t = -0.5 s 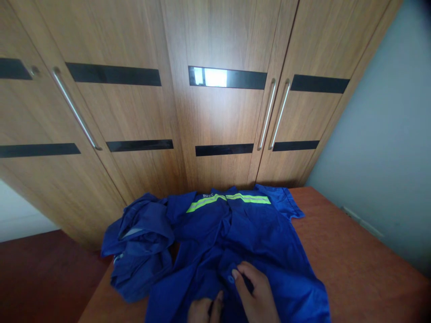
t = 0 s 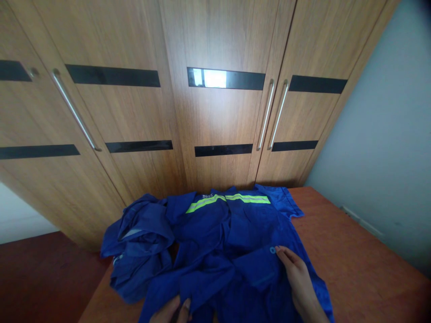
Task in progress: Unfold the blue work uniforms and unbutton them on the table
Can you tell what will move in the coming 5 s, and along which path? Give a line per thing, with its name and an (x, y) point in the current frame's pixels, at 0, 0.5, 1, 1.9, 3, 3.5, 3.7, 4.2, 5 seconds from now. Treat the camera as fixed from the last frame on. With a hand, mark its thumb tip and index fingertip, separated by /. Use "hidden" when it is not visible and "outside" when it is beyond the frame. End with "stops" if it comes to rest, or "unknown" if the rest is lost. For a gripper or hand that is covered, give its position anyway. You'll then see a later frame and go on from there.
right hand: (275, 248)/(272, 249) (244, 271)/(232, 255) (247, 270)/(234, 268) (243, 272)/(234, 273) (277, 226)/(272, 221) (259, 249)/(246, 240) (241, 257)/(231, 249) (238, 249)/(230, 247) (260, 212)/(253, 208)

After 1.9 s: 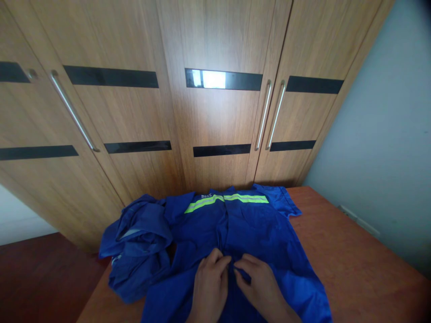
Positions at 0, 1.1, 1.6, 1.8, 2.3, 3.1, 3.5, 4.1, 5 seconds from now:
blue work shirt with reflective stripe: (232, 249) (232, 250) (229, 249) (227, 250) (228, 249) (235, 248) (242, 238) (231, 249) (231, 249)
left hand: (223, 268)/(236, 265) (197, 250)/(208, 247) (194, 266)/(210, 253) (214, 261)/(228, 248) (224, 255)/(228, 240) (206, 229)/(209, 221) (199, 199)/(199, 191) (198, 262)/(210, 260) (224, 254)/(230, 249)
right hand: (241, 272)/(232, 272) (274, 225)/(269, 220) (257, 248)/(244, 240) (239, 256)/(229, 248) (236, 248)/(228, 247) (258, 211)/(251, 208) (259, 166)/(251, 161) (266, 251)/(252, 245) (238, 249)/(232, 251)

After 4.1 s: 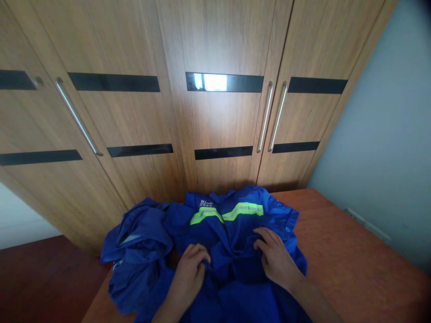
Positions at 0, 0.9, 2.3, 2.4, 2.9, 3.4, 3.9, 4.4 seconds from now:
left hand: (200, 269)/(212, 267) (226, 260)/(232, 255) (201, 253)/(206, 255) (204, 251)/(210, 247) (223, 249)/(228, 236) (218, 245)/(227, 238) (220, 248)/(231, 242) (194, 240)/(197, 240)
right hand: (270, 257)/(255, 252) (241, 256)/(235, 257) (254, 254)/(244, 248) (245, 252)/(236, 244) (237, 242)/(231, 244) (233, 240)/(229, 243) (232, 241)/(225, 240) (270, 223)/(266, 219)

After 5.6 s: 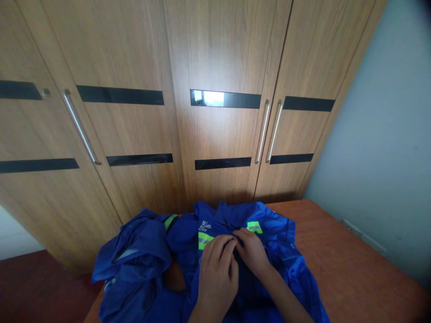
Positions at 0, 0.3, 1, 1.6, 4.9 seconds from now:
blue work shirt with reflective stripe: (242, 267) (237, 265) (235, 264) (239, 264) (155, 256)
left hand: (228, 255)/(235, 240) (227, 246)/(230, 235) (220, 249)/(230, 243) (179, 243)/(178, 234) (143, 252)/(143, 241)
right hand: (237, 238)/(231, 237) (236, 241)/(229, 242) (236, 240)/(231, 235) (283, 242)/(282, 229) (251, 276)/(244, 264)

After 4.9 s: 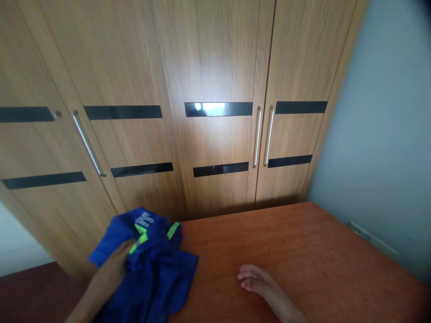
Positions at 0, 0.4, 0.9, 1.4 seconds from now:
blue work shirt with reflective stripe: (154, 265) (162, 265) hidden hidden
left hand: (142, 261)/(143, 250) (151, 270)/(152, 243) unknown

